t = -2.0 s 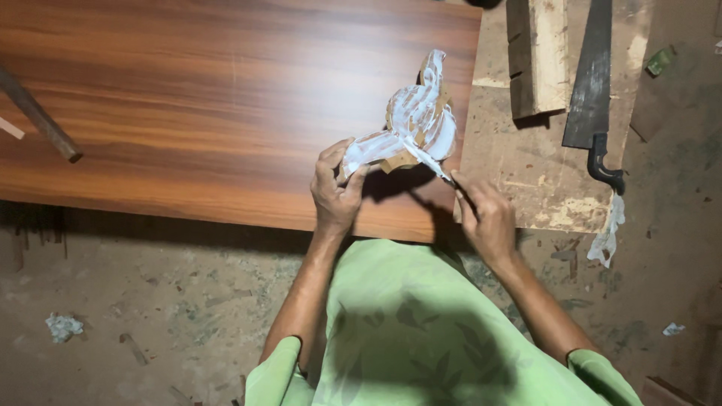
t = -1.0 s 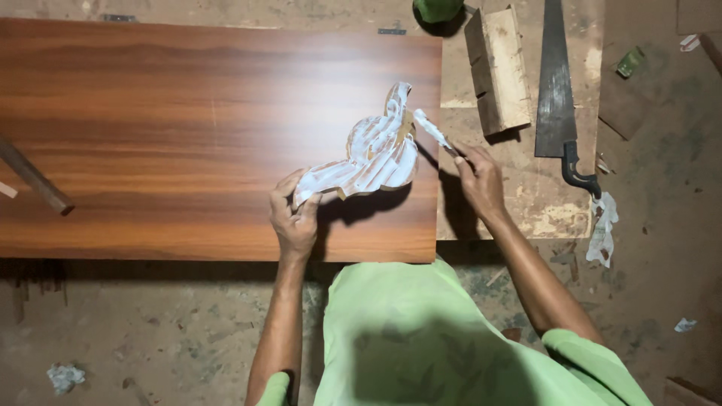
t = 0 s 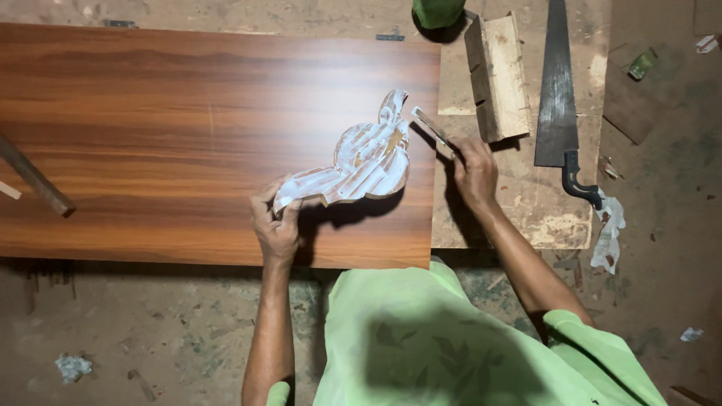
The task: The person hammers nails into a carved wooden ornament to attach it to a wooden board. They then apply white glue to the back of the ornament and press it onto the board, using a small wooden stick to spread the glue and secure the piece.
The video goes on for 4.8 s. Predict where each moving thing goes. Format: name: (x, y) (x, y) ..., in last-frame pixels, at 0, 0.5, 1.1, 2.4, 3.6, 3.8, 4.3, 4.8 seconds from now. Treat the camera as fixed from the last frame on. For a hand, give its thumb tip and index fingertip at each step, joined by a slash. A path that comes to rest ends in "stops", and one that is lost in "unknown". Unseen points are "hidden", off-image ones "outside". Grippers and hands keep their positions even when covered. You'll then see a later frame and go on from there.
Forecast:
glue spreading stick: (437, 131) (418, 175) (432, 163) outside outside outside outside (476, 2)
left hand: (296, 197)/(279, 186) (299, 197)/(283, 186) (296, 193)/(279, 182) (296, 203)/(280, 196) (301, 211)/(283, 204) (303, 213)/(284, 205) (305, 216)/(286, 208) (286, 204)/(277, 204)
right hand: (456, 154)/(451, 142) (443, 192)/(430, 176) (455, 184)/(450, 169) outside outside outside (473, 9)/outside (424, 121)/(423, 97)

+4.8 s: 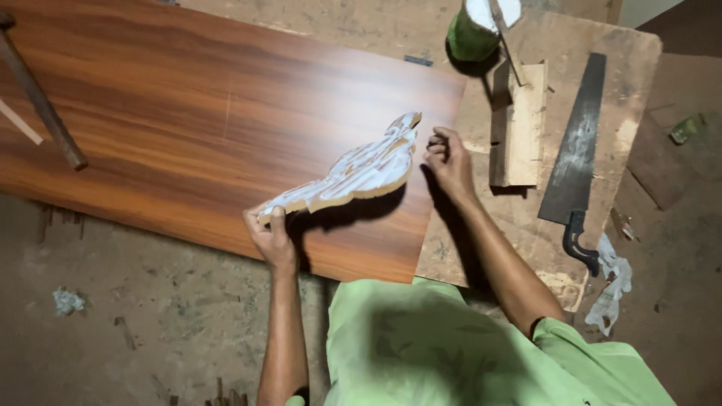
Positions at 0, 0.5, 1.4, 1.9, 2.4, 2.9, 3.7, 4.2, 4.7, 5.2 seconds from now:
carved wooden ornament: (363, 171) (337, 181) outside outside outside outside outside outside outside outside
left hand: (277, 208)/(270, 206) (242, 243)/(239, 240) outside outside outside outside outside outside outside outside
right hand: (432, 151)/(435, 128) (373, 174)/(385, 145) outside outside outside outside outside outside outside outside

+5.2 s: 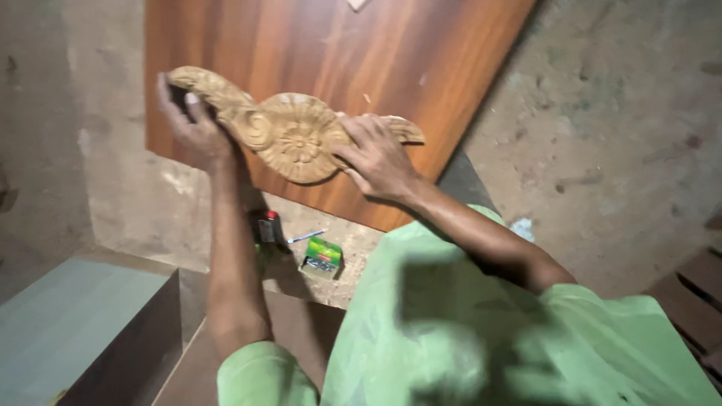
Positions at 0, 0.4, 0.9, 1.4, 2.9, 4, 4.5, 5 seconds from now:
carved wooden ornament: (298, 138) (311, 142) (313, 138) (312, 130) (304, 132) (297, 115) stops
flat pale wooden strip: outside outside outside outside outside (196, 125) (203, 117) (202, 113)
left hand: (196, 97)/(169, 80) (200, 113)/(181, 82) (200, 90)/(183, 68) (204, 88)/(189, 68) (197, 87)/(169, 60) (185, 173)/(184, 168) (186, 158)/(181, 158) (188, 153)/(170, 159)
right hand: (349, 172)/(337, 149) (351, 180)/(335, 154) (351, 172)/(339, 147) (349, 173)/(338, 146) (343, 176)/(329, 147) (183, 150)/(166, 147) (190, 145)/(170, 143) (190, 143)/(171, 137)

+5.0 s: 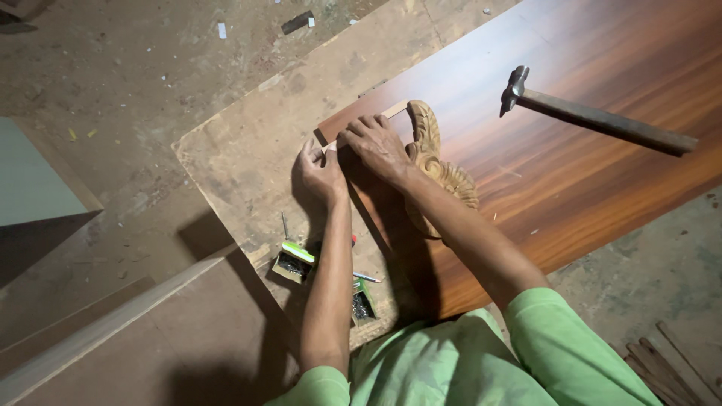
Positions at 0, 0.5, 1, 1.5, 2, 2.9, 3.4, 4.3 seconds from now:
flat pale wooden strip: (359, 130) (363, 126) (361, 131) (417, 235) (453, 293) (451, 296) (462, 287) (389, 233)
left hand: (331, 147)/(311, 139) (331, 147)/(312, 136) (329, 149)/(315, 136) (362, 247)/(350, 236) (415, 306)/(404, 290) (421, 304)/(399, 283) (417, 301)/(399, 283) (369, 243)/(344, 229)
right hand: (356, 144)/(345, 130) (362, 139)/(350, 125) (360, 143)/(349, 130) (394, 254)/(387, 233) (456, 315)/(444, 298) (463, 322)/(462, 294) (522, 269)/(524, 246) (418, 232)/(408, 212)

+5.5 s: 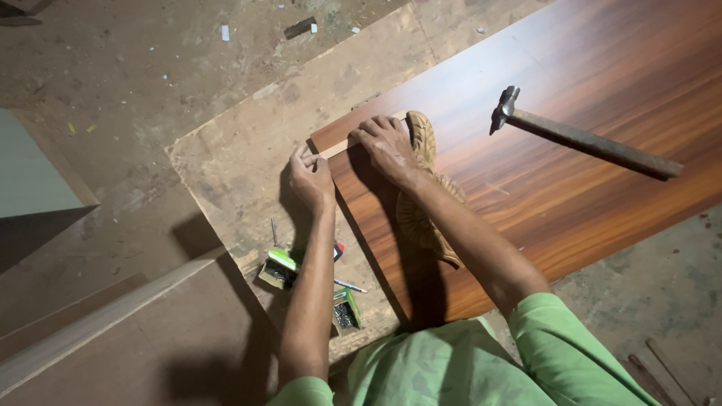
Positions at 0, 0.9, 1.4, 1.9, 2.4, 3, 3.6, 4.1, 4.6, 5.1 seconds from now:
carved wooden ornament: (431, 205) (431, 205) (430, 207) (422, 203) (417, 200) (431, 206) (439, 211) (432, 207) stops
flat pale wooden strip: (344, 145) (558, 263) (512, 322) (505, 308) (503, 307) (528, 338) (513, 314) (500, 307) stops
left hand: (321, 156)/(305, 145) (443, 232)/(433, 202) (481, 278)/(498, 255) (476, 267)/(499, 247) (475, 261)/(491, 244) (488, 283)/(507, 247) (483, 272)/(497, 257) (462, 269)/(475, 254) (439, 264)/(447, 239) (423, 256)/(426, 229)
right hand: (368, 141)/(356, 132) (570, 280)/(567, 263) (519, 330)/(514, 319) (510, 315)/(506, 308) (508, 313)/(504, 306) (532, 318)/(530, 305) (516, 321)/(511, 311) (504, 313)/(502, 308) stops

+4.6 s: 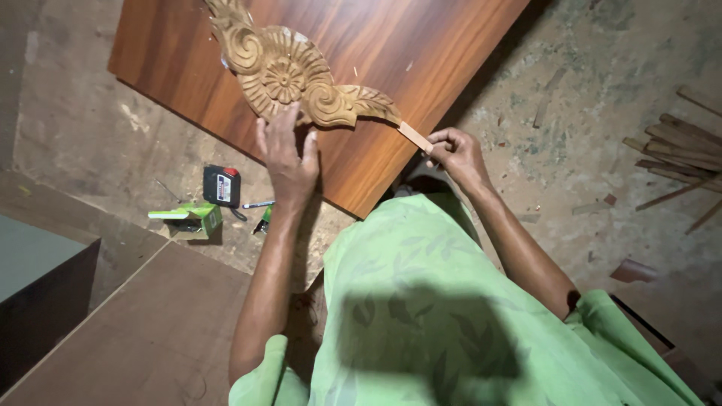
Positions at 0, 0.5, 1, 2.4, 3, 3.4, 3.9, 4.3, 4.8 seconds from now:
flat pale wooden strip: (423, 143) (426, 142) (426, 142) outside outside outside outside outside outside
left hand: (312, 136)/(294, 105) (294, 137)/(267, 107) (280, 132)/(249, 104) (360, 170)/(338, 190) (357, 164)/(335, 189) (359, 161)/(338, 183) (439, 114)/(402, 135) (434, 115)/(399, 134) (432, 112)/(397, 134)
right hand: (430, 147)/(429, 142) (431, 146)/(430, 142) (433, 143)/(433, 138) outside outside outside outside outside outside

